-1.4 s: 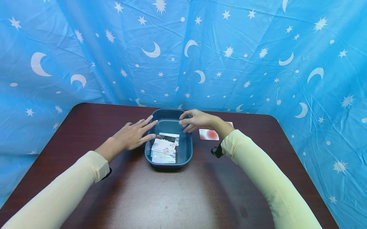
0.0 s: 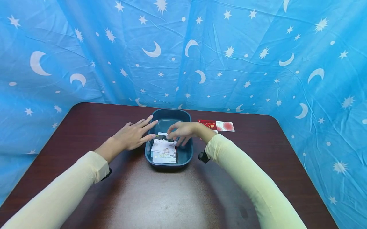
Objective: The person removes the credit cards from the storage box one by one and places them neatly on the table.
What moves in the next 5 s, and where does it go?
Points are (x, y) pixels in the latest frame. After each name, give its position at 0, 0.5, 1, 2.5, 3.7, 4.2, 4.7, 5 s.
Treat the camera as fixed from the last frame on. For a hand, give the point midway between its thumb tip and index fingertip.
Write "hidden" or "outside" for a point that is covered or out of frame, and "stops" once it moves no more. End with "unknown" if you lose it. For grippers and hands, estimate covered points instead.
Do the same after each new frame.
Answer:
white floral card: (163, 146) (162, 148) (162, 147) (163, 145) (191, 127) (206, 125) (218, 127) (225, 127)
right hand: (162, 137) (160, 135) (161, 134) (164, 138) (192, 119) (208, 118) (220, 120) (227, 121)

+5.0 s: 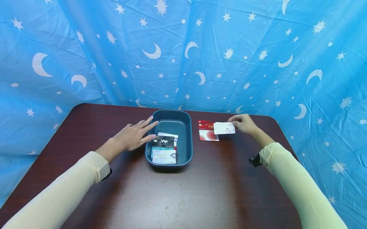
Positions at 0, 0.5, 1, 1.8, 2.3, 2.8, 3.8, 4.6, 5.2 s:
white floral card: (224, 128) (233, 134) (231, 135) (228, 137) stops
right hand: (227, 122) (235, 127) (233, 130) (230, 131) (231, 130) (224, 122) (179, 121) (169, 125) (165, 130)

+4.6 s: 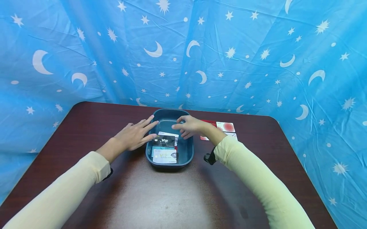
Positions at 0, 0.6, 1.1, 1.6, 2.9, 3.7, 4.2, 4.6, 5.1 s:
black VIP card: (164, 141) (164, 141) (163, 140) (164, 140) (164, 137) (177, 128) (195, 124) (206, 128) (209, 137)
right hand: (170, 124) (166, 129) (163, 130) (163, 129) (166, 132) (182, 123) (199, 121) (210, 125) (212, 134)

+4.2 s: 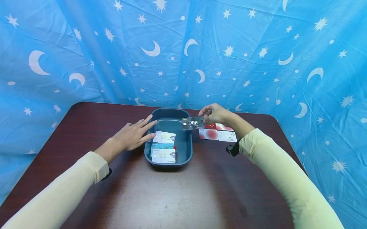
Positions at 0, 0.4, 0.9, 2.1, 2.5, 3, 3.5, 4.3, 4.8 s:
black VIP card: (193, 123) (205, 127) (207, 136) (210, 147) stops
right hand: (197, 120) (208, 124) (211, 133) (213, 142) stops

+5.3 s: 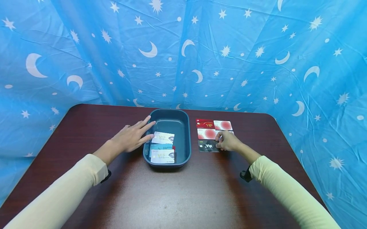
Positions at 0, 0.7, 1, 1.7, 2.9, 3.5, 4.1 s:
right hand: (211, 144) (200, 124) (188, 120) (171, 123) (166, 128) (164, 129) (162, 130)

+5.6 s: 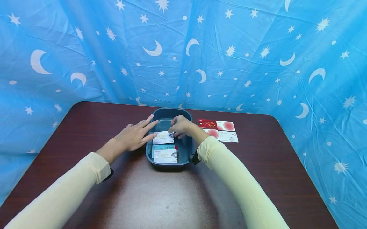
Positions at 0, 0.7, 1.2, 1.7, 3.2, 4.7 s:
white VIP card with emblem: (163, 137) (163, 138) (168, 133) (184, 126) (229, 139) (232, 147)
right hand: (165, 128) (166, 133) (172, 129) (187, 122) (231, 135) (234, 144)

